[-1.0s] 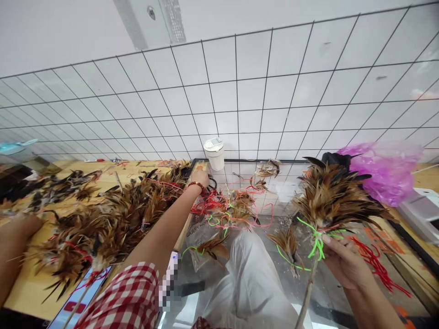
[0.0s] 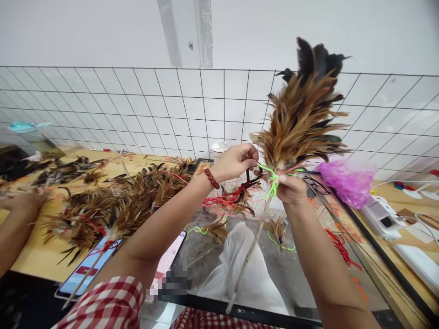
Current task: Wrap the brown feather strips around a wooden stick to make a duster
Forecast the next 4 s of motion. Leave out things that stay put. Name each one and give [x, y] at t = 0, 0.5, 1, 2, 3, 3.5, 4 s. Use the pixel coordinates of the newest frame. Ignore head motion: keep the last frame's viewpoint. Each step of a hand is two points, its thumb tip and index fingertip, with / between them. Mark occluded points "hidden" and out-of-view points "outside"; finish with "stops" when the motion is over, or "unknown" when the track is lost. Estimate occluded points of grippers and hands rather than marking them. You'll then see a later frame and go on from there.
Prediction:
feather duster with green string: [294, 139] [304, 168] [284, 169] [309, 160] [326, 170] [300, 172] [278, 173]
black loop-handled scissors: [250, 180] [250, 188] [244, 185] [254, 178] [176, 163] [161, 164] [143, 165]
left hand: [257, 163]/[256, 162] [243, 202]/[243, 191] [239, 196]/[238, 189] [218, 184]/[218, 172] [168, 159]/[171, 156] unknown
right hand: [277, 177]/[280, 166] [277, 190]/[279, 191] [279, 167]/[279, 176] [309, 156]/[304, 166] [320, 179]/[325, 178] unknown

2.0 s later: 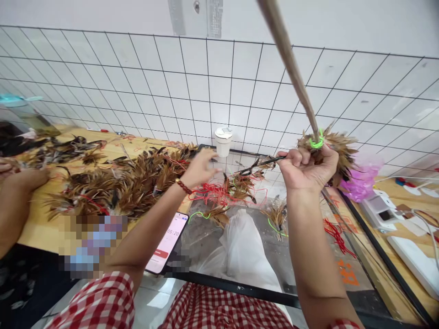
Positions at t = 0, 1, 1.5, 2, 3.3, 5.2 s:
feather duster with green string: [324, 148] [338, 160] [310, 161] [286, 161] [255, 167] [272, 176]
black loop-handled scissors: [259, 165] [177, 147] [162, 147] [143, 147] stops
left hand: [223, 169]/[222, 158] [170, 141]/[173, 138] unknown
right hand: [324, 144]/[317, 154] [331, 169]/[336, 168] unknown

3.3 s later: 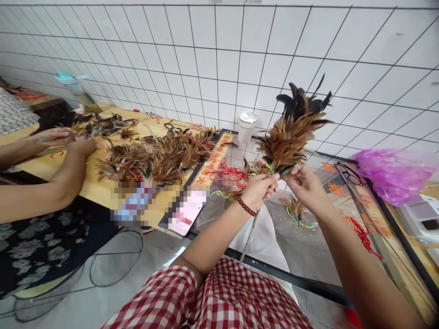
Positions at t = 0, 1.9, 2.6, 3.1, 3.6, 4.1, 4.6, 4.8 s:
feather duster with green string: [283, 151] [302, 160] [303, 160] [298, 159] [285, 158] [295, 161] [290, 158] [296, 164]
feather duster with red string: [167, 160] [164, 161] [182, 147] [185, 143] stops
left hand: [284, 175]/[273, 182] [118, 221]/[104, 220] [171, 187]/[171, 185] [295, 191]/[289, 204] [283, 182]/[271, 189] [284, 183]/[282, 191] [280, 179]/[275, 188] [285, 186]/[281, 194]
right hand: [284, 180]/[292, 174] [292, 175]/[300, 175] [293, 175]/[300, 173] unknown

